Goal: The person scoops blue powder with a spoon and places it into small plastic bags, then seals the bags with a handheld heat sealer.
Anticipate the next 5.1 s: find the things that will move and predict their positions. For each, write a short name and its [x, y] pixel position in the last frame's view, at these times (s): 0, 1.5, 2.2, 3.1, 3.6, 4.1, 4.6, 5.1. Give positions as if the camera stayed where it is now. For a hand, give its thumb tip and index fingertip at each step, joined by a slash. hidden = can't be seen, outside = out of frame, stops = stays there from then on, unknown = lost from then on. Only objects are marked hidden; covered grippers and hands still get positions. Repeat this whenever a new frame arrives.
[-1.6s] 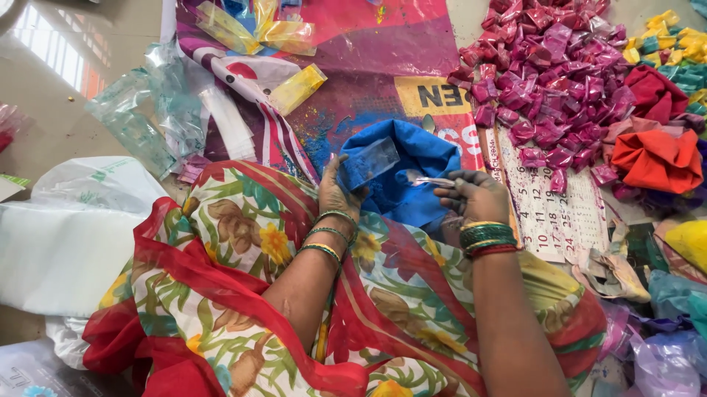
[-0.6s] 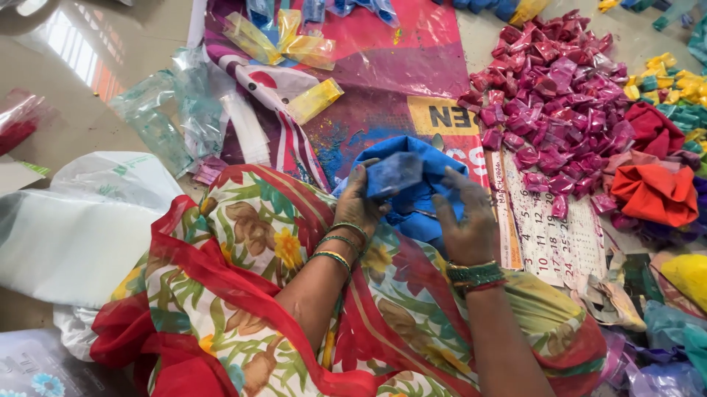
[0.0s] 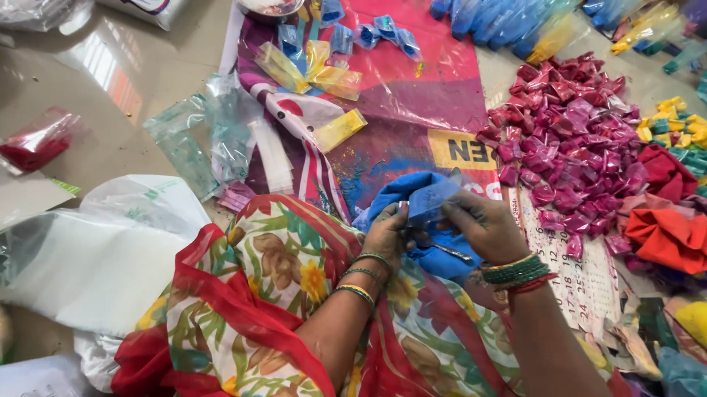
small clear plastic bag: hidden hidden hidden [430, 218] [451, 228] [459, 217] [458, 245] [461, 237]
left hand: [402, 204]/[410, 209] [359, 165]/[352, 158] [357, 162]/[358, 158] [409, 187]/[418, 193] [422, 207]/[417, 212] [450, 226]/[441, 213] [468, 253]/[459, 234] [451, 238]/[449, 227]
right hand: [449, 208]/[443, 207] [301, 157]/[302, 150] [293, 168]/[298, 141] [460, 231]/[439, 230] [510, 222]/[471, 225] [466, 230]/[478, 240] [469, 234]/[460, 244] [473, 235]/[485, 240]

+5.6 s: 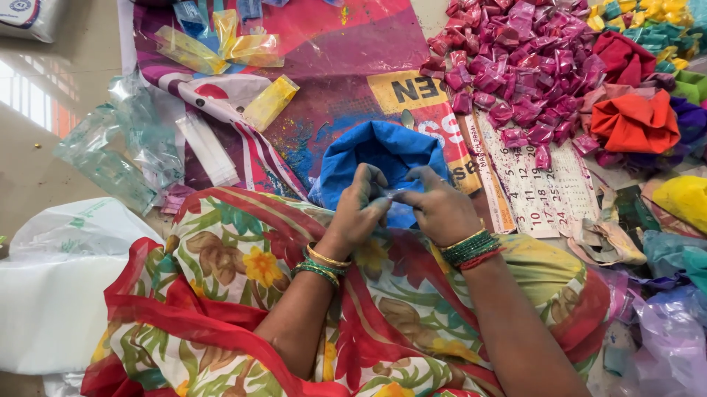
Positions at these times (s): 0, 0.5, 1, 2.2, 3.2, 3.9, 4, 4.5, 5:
small metal spoon: hidden hidden hidden hidden [404, 194] [393, 186] [395, 183] [415, 164] [410, 165]
small clear plastic bag: [392, 196] [398, 207] [394, 197] [391, 208] [342, 160] [358, 167] [357, 166] [357, 169] [358, 172]
left hand: [387, 200]/[382, 183] [399, 229]/[403, 172] [381, 211]/[385, 182] [401, 229]/[402, 183] [376, 184]/[338, 141] [379, 192]/[350, 151] [378, 192]/[350, 151] [375, 195]/[350, 155] [373, 196]/[351, 155]
right hand: [414, 205]/[393, 195] [418, 217]/[395, 208] [406, 205]/[413, 193] [406, 227]/[393, 221] [414, 195]/[426, 198] [414, 171]/[426, 176] [418, 170]/[429, 175] [444, 158]/[454, 164] [438, 158]/[447, 163]

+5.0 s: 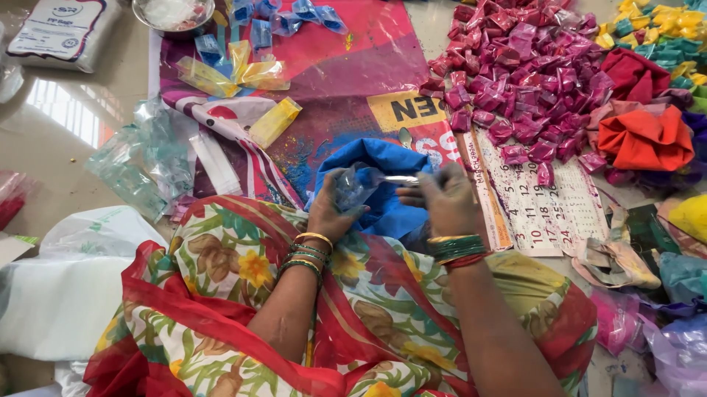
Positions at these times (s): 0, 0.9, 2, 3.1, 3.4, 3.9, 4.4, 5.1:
small metal spoon: [398, 179] [392, 193] [380, 172] [394, 188] [404, 178] [381, 177] [393, 199] [398, 187]
small clear plastic bag: [353, 187] [341, 179] [347, 181] [337, 180] [341, 179] [347, 182] [342, 179] [340, 180]
left hand: [369, 210]/[347, 172] [358, 198]/[328, 166] [359, 202]/[334, 166] [354, 195]/[324, 163] [356, 197]/[327, 163] [359, 203]/[333, 163] [356, 197]/[326, 163] [355, 195]/[324, 161]
right hand: [423, 172]/[432, 177] [403, 184]/[414, 188] [398, 182]/[401, 182] [414, 182]/[423, 185] [429, 174]/[440, 179] [400, 178]/[404, 179] [413, 186]/[422, 188] [420, 179]/[429, 183]

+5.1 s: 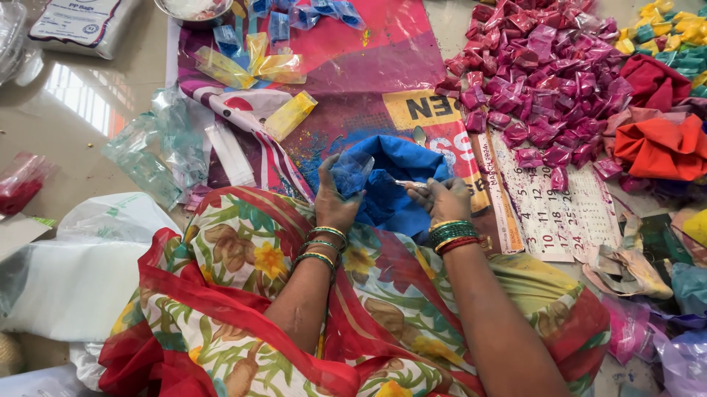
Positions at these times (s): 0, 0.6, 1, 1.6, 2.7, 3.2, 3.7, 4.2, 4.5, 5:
small metal spoon: [409, 184] [419, 168] [375, 183] hidden [398, 207] [398, 207] [398, 207] [398, 207] [403, 207] [400, 195]
small clear plastic bag: [351, 174] [360, 178] [360, 178] [369, 184] [393, 185] [395, 186] [398, 200] [365, 175] [342, 169] [338, 163]
left hand: [366, 191]/[336, 155] [369, 200]/[347, 157] [371, 199]/[345, 157] [379, 204]/[354, 158] [368, 189]/[370, 196] [360, 181]/[365, 187] [396, 226]/[401, 195] [368, 191]/[371, 175] [293, 161]/[350, 158] [311, 161]/[333, 155]
right hand: [431, 177]/[440, 182] [452, 164]/[463, 171] [386, 196]/[387, 190] [381, 207]/[388, 169] [409, 192]/[408, 185] [412, 194]/[414, 186] [401, 219]/[393, 176] [419, 198]/[429, 187] [423, 213]/[434, 203] [413, 190]/[422, 196]

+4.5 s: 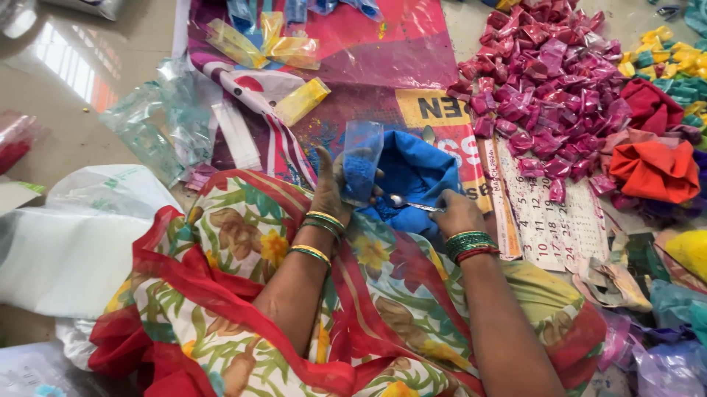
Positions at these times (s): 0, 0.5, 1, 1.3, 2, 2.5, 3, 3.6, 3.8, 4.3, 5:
small metal spoon: [418, 206] [416, 194] [428, 187] [459, 170] hidden hidden [423, 194] stops
small clear plastic bag: [361, 162] [356, 156] [370, 166] [378, 174] [372, 165] [396, 177] [365, 25] hidden hidden hidden hidden
small clear plastic bag: hidden hidden hidden hidden hidden hidden hidden hidden hidden [258, 122] [435, 160]
left hand: [315, 149]/[368, 151] [330, 150]/[349, 147] [344, 158]/[359, 158] [351, 159]/[368, 164] [367, 165]/[367, 159] [393, 203]/[399, 175] [280, 128]/[270, 131] [233, 128]/[224, 136] [228, 129]/[218, 134] [244, 122]/[237, 123] [412, 178]/[416, 179]
right hand: [431, 214]/[442, 205] [424, 190]/[432, 196] [458, 186]/[464, 187] [497, 174]/[505, 178] [465, 189]/[475, 192] [409, 192]/[407, 194] [381, 15]/[376, 19] [268, 114]/[275, 108] [268, 146]/[267, 132] [272, 139]/[275, 132] [425, 177]/[422, 174]

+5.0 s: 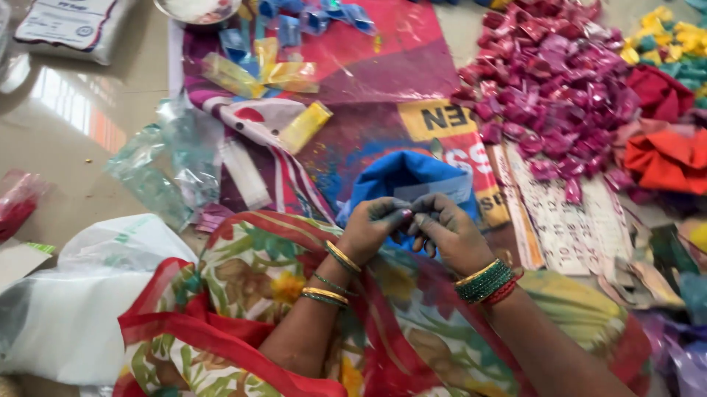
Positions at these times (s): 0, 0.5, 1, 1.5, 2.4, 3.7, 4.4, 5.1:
small metal spoon: [424, 225] [424, 225] [424, 225] [424, 225] [424, 225] [423, 225] [422, 228] [449, 202]
small clear plastic bag: [431, 194] [424, 245] [418, 244] [408, 251] [419, 250] [370, 195] [381, 204] [383, 207]
left hand: [409, 214]/[413, 213] [418, 234]/[410, 236] [420, 245]/[407, 243] [410, 232]/[402, 230] [415, 270]/[428, 213] [386, 216]/[365, 172] [387, 224]/[377, 182] [385, 234]/[380, 184]
right hand: [422, 214]/[418, 210] [441, 229]/[440, 198] [425, 251]/[427, 237] [422, 280]/[420, 270] [421, 274]/[397, 245] [433, 231]/[448, 227] [443, 214]/[449, 218] [489, 200]/[497, 202]

